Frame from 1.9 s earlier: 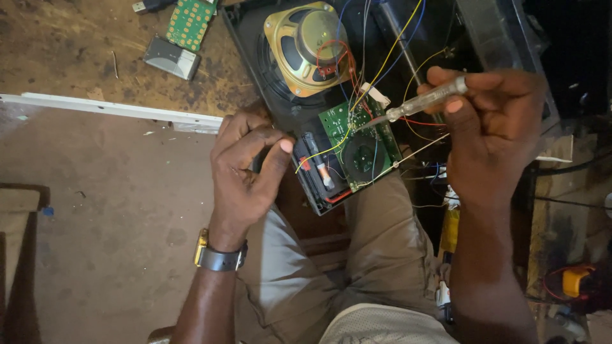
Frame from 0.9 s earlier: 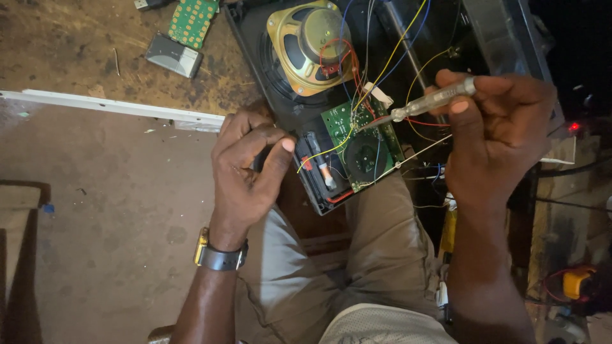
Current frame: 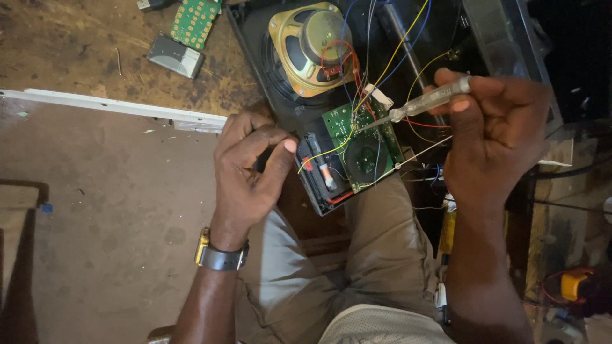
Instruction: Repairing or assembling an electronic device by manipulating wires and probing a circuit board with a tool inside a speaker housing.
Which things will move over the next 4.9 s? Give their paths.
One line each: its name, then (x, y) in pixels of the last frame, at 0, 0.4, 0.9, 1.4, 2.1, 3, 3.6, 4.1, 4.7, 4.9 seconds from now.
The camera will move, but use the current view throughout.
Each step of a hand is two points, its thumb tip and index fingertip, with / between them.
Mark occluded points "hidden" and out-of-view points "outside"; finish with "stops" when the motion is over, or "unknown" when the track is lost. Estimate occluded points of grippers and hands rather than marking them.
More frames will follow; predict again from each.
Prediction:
clear-handled tester screwdriver: (411, 107) (411, 106) (411, 107) (410, 106) (410, 111) (365, 168) (190, 113) (78, 36) (132, 18) (132, 18)
left hand: (292, 140)/(293, 143) (291, 138)/(289, 141) (291, 137)/(289, 140) (291, 138)/(290, 142) (293, 138)/(292, 145) (246, 137)/(261, 152) (211, 129)/(237, 146) (92, 64)/(80, 88) (234, 101)/(222, 103) (255, 105)/(248, 101)
right hand: (460, 92)/(482, 86) (456, 91)/(481, 86) (451, 95)/(481, 86) (455, 93)/(480, 86) (455, 103)/(466, 98) (403, 223)/(406, 216) (296, 244)/(294, 230) (329, 288)/(325, 278) (387, 263)/(379, 252) (383, 267)/(377, 256)

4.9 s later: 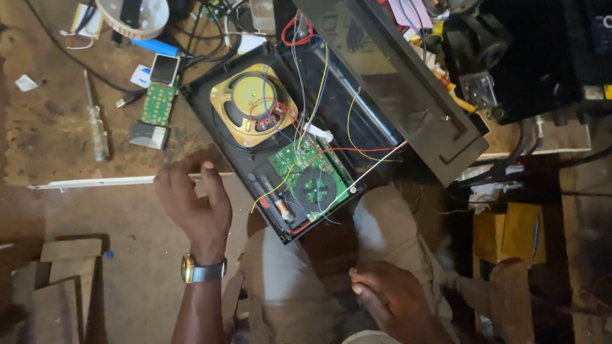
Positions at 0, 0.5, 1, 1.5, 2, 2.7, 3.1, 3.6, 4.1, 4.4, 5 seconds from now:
left hand: (202, 164)/(198, 161) (195, 175)/(198, 178) (220, 167)/(220, 165) (222, 169)/(224, 173) (224, 170)/(226, 174) (225, 173)/(224, 177) (225, 173)/(225, 177) (227, 173)/(228, 178) (229, 171)/(230, 176) (229, 171)/(229, 176) (225, 173)/(229, 174)
right hand: (358, 287)/(352, 277) (369, 294)/(362, 288) (377, 304)/(371, 293) (359, 292)/(354, 284) (353, 267)/(350, 262) (385, 249)/(383, 245) (395, 251)/(396, 245) (382, 253)/(382, 247) (376, 253)/(378, 245) stops

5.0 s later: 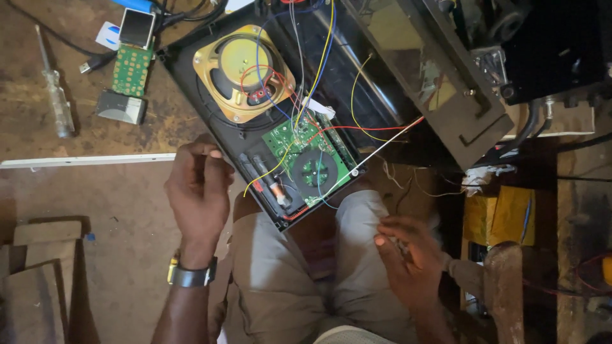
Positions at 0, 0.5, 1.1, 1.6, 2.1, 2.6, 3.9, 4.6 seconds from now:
left hand: (212, 155)/(217, 156) (244, 164)/(246, 157) (242, 160)/(246, 152) (243, 160)/(246, 157) (241, 169)/(245, 162) (239, 174)/(243, 168) (210, 154)/(223, 139) (199, 153)/(205, 146)
right hand: (378, 237)/(380, 230) (377, 238)/(379, 231) (376, 238)/(379, 232) (377, 238)/(378, 231) (377, 238)/(379, 232) (375, 238)/(377, 232) (371, 238)/(372, 233) (363, 233)/(365, 227)

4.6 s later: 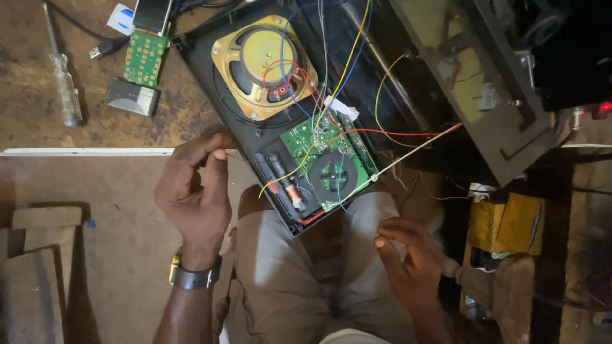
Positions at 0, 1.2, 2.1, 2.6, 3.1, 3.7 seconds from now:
thin black wire: (234, 156) (240, 174) (245, 182) (243, 186) (234, 172) hidden
left hand: (215, 150)/(221, 142) (213, 161)/(222, 154) (207, 164)/(215, 159) (221, 172)/(227, 162) (213, 162)/(215, 155) (223, 162)/(223, 158)
right hand: (378, 239)/(380, 233) (376, 233)/(379, 229) (356, 227)/(365, 215) (353, 225)/(357, 217) (369, 217)/(368, 215) (351, 215)/(359, 207)

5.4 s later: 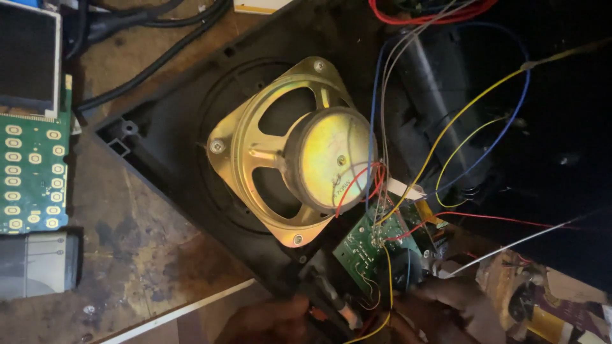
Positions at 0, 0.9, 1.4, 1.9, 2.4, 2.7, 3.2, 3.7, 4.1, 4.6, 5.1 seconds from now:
thin black wire: hidden hidden (289, 330) (289, 321) outside (293, 333) (290, 332) hidden hidden hidden hidden
short light-blue wire: (416, 296) (416, 296) (416, 296) (416, 296) (416, 296) (412, 289) (415, 271) (412, 283) (420, 285) (435, 297) (438, 293)
black round tuning wheel: (404, 268) (404, 268) (404, 268) (404, 268) (404, 268) (404, 268) (404, 268) (388, 281) (394, 284) stops
right hand: (385, 306)/(394, 305) (415, 315)/(427, 288) (432, 307)/(436, 287) (427, 322)/(426, 305) (400, 319)/(410, 304) (408, 302)/(408, 297) (436, 283)/(441, 285) (383, 311)/(393, 288) (381, 302)/(391, 291) (394, 306)/(395, 297) (384, 307)/(390, 293)

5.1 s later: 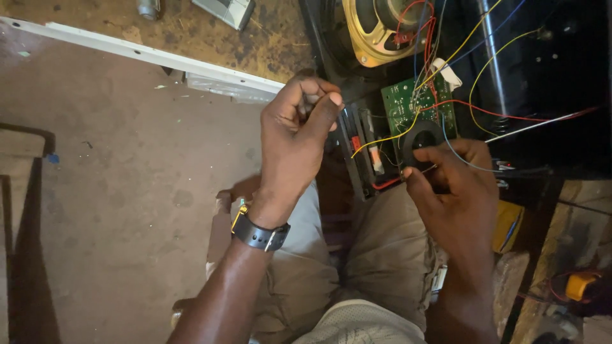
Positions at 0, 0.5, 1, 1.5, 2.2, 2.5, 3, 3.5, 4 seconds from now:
thin black wire: hidden (347, 109) (354, 113) (355, 112) (353, 112) (350, 111) (346, 104) (353, 106) (339, 126)
short light-blue wire: (459, 158) (472, 150) (426, 150) (421, 148) (431, 150) (451, 153) (446, 158) (464, 144) (463, 150)
left hand: (335, 96)/(336, 103) (340, 96)/(339, 101) (343, 98)/(339, 100) (346, 98)/(341, 99) (343, 99)/(340, 99) (338, 97)/(331, 100) (329, 94)/(322, 98) (326, 104)/(327, 98) (314, 111)/(320, 114)
right hand: (409, 170)/(418, 157) (463, 184)/(480, 164) (413, 176)/(423, 154) (410, 173)/(419, 156) (419, 178)/(429, 164) (441, 175)/(482, 135) (472, 177)/(480, 153) (504, 183)/(490, 169) (505, 189)/(497, 173)

